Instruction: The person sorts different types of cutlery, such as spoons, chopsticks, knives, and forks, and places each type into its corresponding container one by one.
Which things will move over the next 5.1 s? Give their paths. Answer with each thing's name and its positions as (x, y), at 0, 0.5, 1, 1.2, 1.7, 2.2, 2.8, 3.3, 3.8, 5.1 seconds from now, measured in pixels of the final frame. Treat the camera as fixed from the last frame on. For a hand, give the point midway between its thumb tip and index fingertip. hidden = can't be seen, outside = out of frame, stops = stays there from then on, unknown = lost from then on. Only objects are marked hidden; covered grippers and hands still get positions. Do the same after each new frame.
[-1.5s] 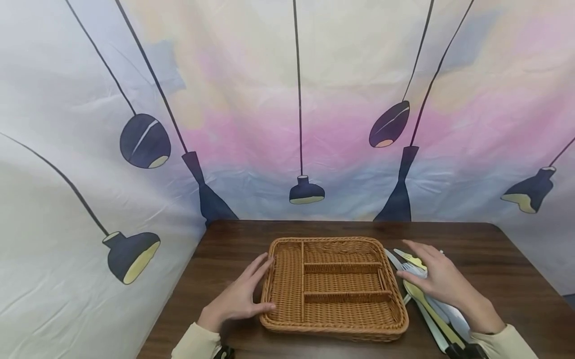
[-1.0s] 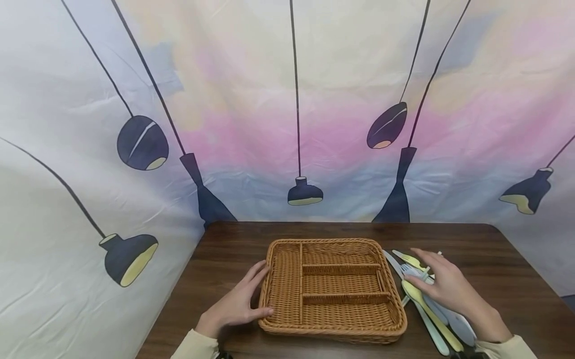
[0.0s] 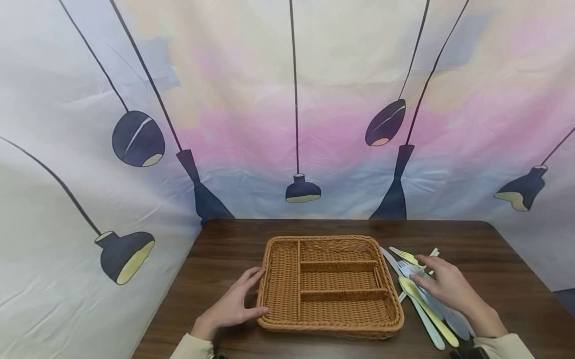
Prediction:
yellow plastic spoon: (428, 311) (428, 311) (428, 311) (428, 311) (430, 314) (432, 312) (430, 308) (427, 300) (419, 287) (379, 279)
right hand: (407, 267) (400, 280) (398, 284) (398, 286) (398, 288) (400, 288) (400, 285) (398, 276) (392, 266) (350, 265)

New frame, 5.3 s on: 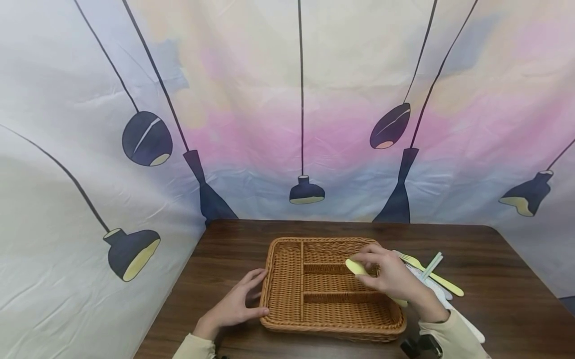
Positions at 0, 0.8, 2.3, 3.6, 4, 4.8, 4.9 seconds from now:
yellow plastic spoon: (376, 282) (364, 291) (351, 308) stops
right hand: (346, 270) (332, 281) (349, 276) (390, 265) (397, 266) (406, 271) (405, 274)

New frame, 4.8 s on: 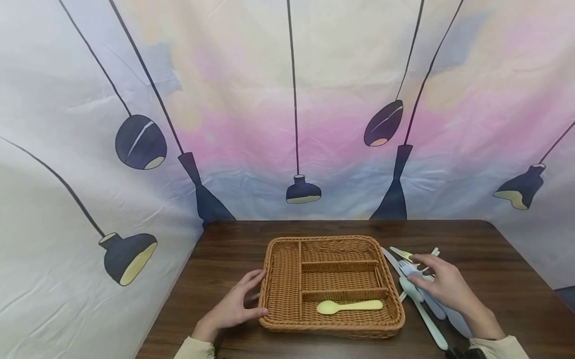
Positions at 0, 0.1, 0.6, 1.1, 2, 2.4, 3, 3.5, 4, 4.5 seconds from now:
right hand: (403, 268) (403, 270) (399, 278) (398, 282) (397, 285) (397, 286) (397, 289) (398, 288) (399, 287) (400, 284)

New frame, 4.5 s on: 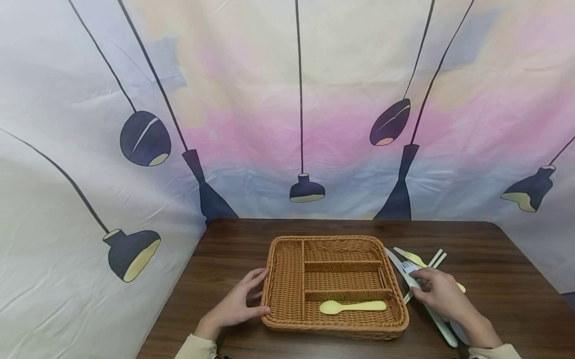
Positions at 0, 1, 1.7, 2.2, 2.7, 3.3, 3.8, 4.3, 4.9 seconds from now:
pale green plastic spoon: (431, 312) (426, 298) (410, 291) (397, 287) (384, 284) (376, 285) (367, 287) (360, 296) (353, 317)
right hand: (404, 285) (398, 273) (381, 270) (366, 271) (353, 271) (345, 273) (336, 277) (328, 287) (326, 290)

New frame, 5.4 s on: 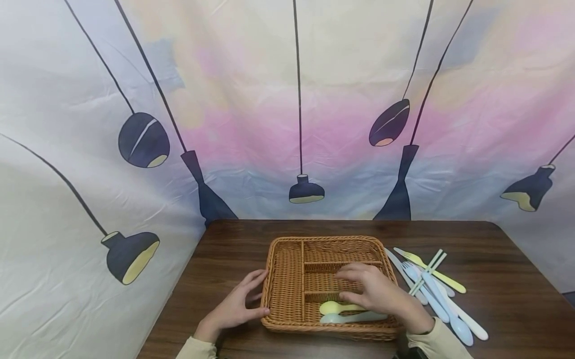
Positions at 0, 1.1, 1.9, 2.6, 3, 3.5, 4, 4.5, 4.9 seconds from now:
right hand: (329, 288) (357, 274) (380, 269) (397, 266) (411, 268) (418, 272) (425, 277) (427, 282) (423, 283)

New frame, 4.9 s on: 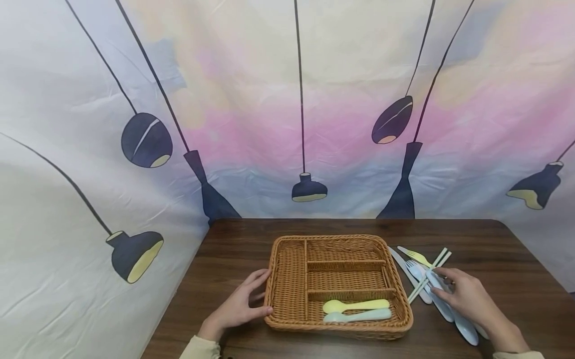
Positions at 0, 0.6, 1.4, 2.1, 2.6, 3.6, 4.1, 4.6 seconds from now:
light blue plastic spoon: (454, 311) (453, 310) (454, 305) (452, 298) (449, 296) (430, 286) (416, 279) (403, 277)
right hand: (428, 282) (427, 282) (428, 284) (426, 280) (422, 277) (403, 265) (389, 261) (375, 262)

